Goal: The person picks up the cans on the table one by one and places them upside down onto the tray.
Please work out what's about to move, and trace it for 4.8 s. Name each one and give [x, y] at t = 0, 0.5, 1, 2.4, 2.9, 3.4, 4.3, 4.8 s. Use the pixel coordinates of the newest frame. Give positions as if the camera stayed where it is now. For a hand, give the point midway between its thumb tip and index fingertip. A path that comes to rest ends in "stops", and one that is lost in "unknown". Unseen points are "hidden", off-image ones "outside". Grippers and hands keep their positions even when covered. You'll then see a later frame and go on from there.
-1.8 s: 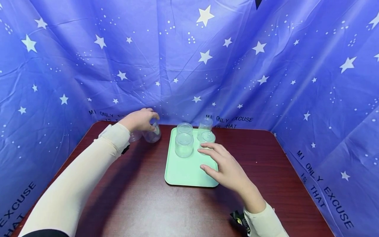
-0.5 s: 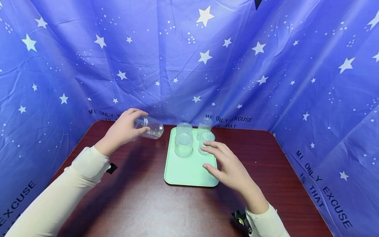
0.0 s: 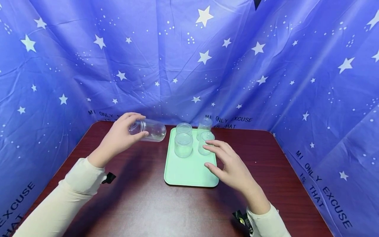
tall clear plastic jar: [151, 130] [155, 136] [162, 139] [186, 156] [189, 156] stops
left hand: [151, 126] [154, 134] [160, 136] [177, 155] [178, 155] [179, 155] [178, 156] [177, 158]

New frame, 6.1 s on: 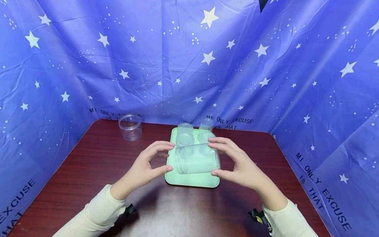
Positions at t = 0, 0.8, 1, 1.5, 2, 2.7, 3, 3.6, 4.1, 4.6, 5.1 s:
tall clear plastic jar: [198, 159] [204, 157] [206, 156] [206, 158] [208, 159] [208, 161] stops

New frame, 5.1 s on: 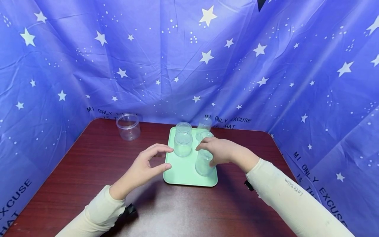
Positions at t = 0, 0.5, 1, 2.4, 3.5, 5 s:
left hand: [176, 160] [177, 161] [177, 161] [180, 164] [181, 168] [164, 143]
right hand: [209, 159] [208, 159] [208, 157] [207, 154] [209, 162] [209, 169]

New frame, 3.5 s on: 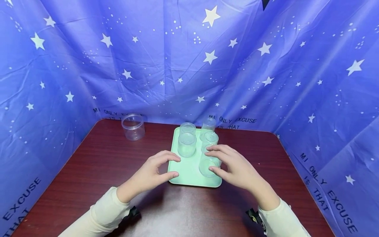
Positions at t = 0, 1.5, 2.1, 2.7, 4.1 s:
left hand: [184, 169] [167, 143] [161, 135] [155, 130] [146, 118]
right hand: [213, 163] [212, 169] [212, 170] [212, 173] [211, 174]

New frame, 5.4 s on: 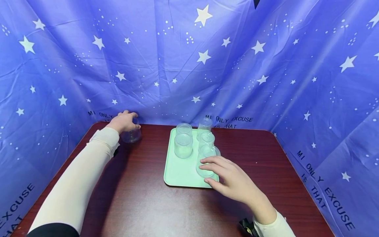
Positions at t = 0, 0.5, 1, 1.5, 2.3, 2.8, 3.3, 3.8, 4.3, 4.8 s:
wide clear plastic jar: [130, 130] [130, 130] [130, 129] [129, 129] [137, 129] [142, 127] [142, 127] [142, 125] [143, 127] [146, 128]

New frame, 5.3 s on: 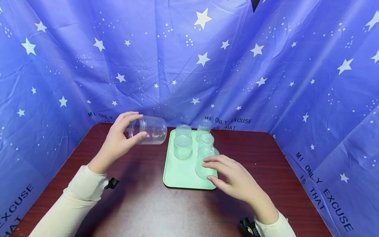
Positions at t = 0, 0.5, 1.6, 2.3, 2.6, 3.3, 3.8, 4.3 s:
wide clear plastic jar: [149, 130] [155, 137] [172, 157] [178, 158] [181, 159] stops
left hand: [148, 126] [152, 133] [165, 154] [170, 155] [172, 156] stops
right hand: [210, 172] [212, 170] [210, 167] [209, 161] [207, 158] [203, 160] [201, 160] [199, 162]

